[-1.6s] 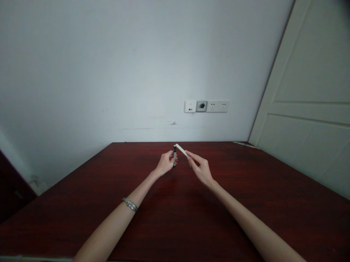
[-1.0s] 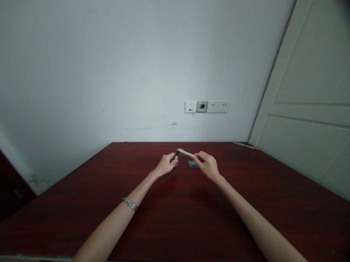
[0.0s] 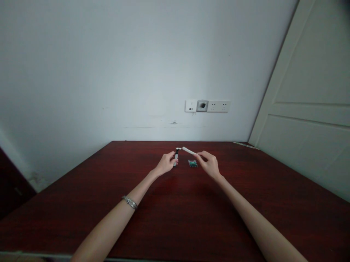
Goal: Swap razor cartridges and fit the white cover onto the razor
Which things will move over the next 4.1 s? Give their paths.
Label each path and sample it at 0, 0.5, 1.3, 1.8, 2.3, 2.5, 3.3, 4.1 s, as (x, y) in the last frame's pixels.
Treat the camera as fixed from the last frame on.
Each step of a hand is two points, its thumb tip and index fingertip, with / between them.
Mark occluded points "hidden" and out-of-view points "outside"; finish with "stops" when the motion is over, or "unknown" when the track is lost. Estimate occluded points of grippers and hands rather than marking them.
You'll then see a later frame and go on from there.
white toothbrush: (195, 154) (188, 159) (187, 161) (190, 161) (194, 157) (194, 156) (193, 154) (188, 154)
right hand: (196, 155)/(196, 157) (191, 158)/(189, 160) (191, 161)/(189, 163) (191, 161)/(190, 164) (195, 158)/(193, 160) (196, 156)/(194, 158) (195, 156)/(193, 155) (190, 155)/(186, 149)

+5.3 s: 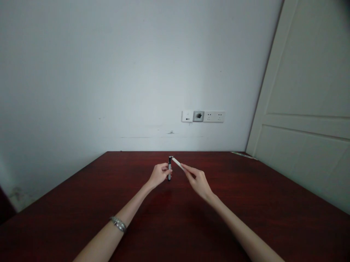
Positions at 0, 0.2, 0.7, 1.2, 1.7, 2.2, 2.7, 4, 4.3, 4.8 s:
white toothbrush: (183, 168) (184, 168) (182, 168) (182, 169) (183, 168) (187, 167) (188, 172) (192, 165) (189, 164) (184, 167)
right hand: (186, 171)/(181, 164) (187, 170)/(182, 163) (186, 171)/(181, 164) (186, 172)/(181, 165) (186, 172)/(181, 165) (189, 169)/(185, 165) (188, 174)/(184, 172) (193, 167)/(191, 164) (191, 165)/(189, 160) (185, 168)/(181, 164)

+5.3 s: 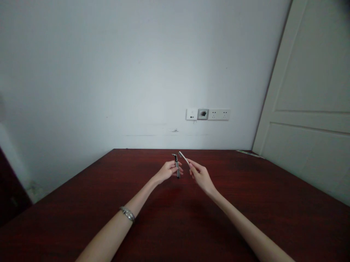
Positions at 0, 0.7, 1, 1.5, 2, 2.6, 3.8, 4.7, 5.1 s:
gray and black razor handle: (177, 166) (176, 166) (173, 164) (173, 162) (180, 165) (179, 166) (169, 158) (171, 161) (171, 161)
white toothbrush: (189, 163) (191, 163) (193, 167) (197, 158) (198, 159) (192, 162) (194, 168) (190, 184) (190, 184)
left hand: (181, 168)/(181, 166) (176, 167)/(180, 165) (172, 164)/(176, 163) (175, 166)/(174, 166) (184, 168)/(179, 168) (183, 168)/(180, 168) (172, 158)/(170, 158) (174, 161)/(172, 161) (174, 162)/(172, 161)
right hand: (190, 165)/(186, 160) (193, 166)/(188, 161) (194, 168)/(190, 164) (198, 161)/(195, 156) (198, 162)/(195, 155) (195, 165)/(191, 158) (195, 170)/(193, 168) (191, 185)/(187, 184) (191, 186)/(187, 183)

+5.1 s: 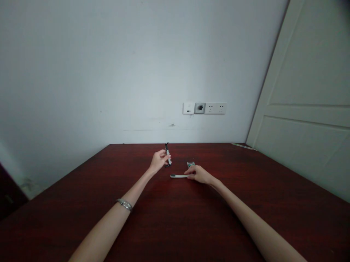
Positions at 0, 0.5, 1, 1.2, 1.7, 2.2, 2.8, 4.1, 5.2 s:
gray and black razor handle: (168, 155) (171, 158) (176, 160) stops
black and green razor cartridge: (192, 166) (192, 166) (192, 166) (192, 165) (192, 165) (191, 165) (191, 164) (181, 161) (181, 162)
left hand: (171, 155)/(169, 155) (175, 159)/(173, 158) (180, 162)/(178, 161) stops
right hand: (188, 177)/(184, 175) (195, 161)/(192, 160) (192, 164)/(190, 165) (192, 164)/(190, 165) (192, 164)/(191, 165) (192, 164)/(191, 166) (192, 163)/(192, 165) (182, 161)/(180, 159) (182, 161)/(182, 161)

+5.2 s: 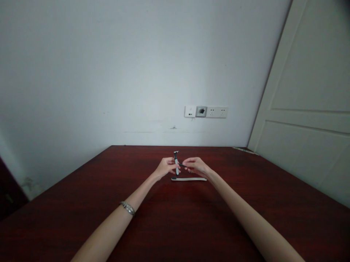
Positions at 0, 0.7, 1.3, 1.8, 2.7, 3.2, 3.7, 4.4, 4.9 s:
black and green razor cartridge: (182, 165) (182, 166) (181, 165) (181, 165) (181, 164) (186, 153) (182, 146) (181, 151) (179, 150)
right hand: (183, 164)/(183, 164) (184, 164)/(183, 164) (185, 167)/(182, 165) (186, 166)/(182, 158) (186, 165)/(183, 163) (189, 156)/(187, 154) (184, 148)/(184, 148) (185, 151)/(184, 149) (181, 152)/(181, 150)

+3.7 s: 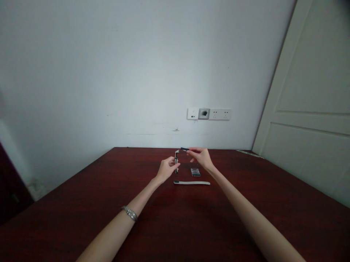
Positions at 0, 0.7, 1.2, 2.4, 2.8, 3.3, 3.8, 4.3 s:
gray and black razor handle: (176, 162) (178, 164) (181, 166) stops
black and green razor cartridge: (185, 149) (184, 153) (182, 153) (180, 154) stops
left hand: (180, 164)/(178, 163) (183, 168)/(180, 165) (186, 170)/(181, 168) (185, 170)/(182, 165) (185, 169)/(183, 165) (185, 169)/(183, 170) (185, 168)/(181, 174) (185, 167)/(180, 174)
right hand: (187, 151)/(187, 150) (188, 154)/(187, 152) (184, 155)/(183, 153) (183, 155)/(182, 154) stops

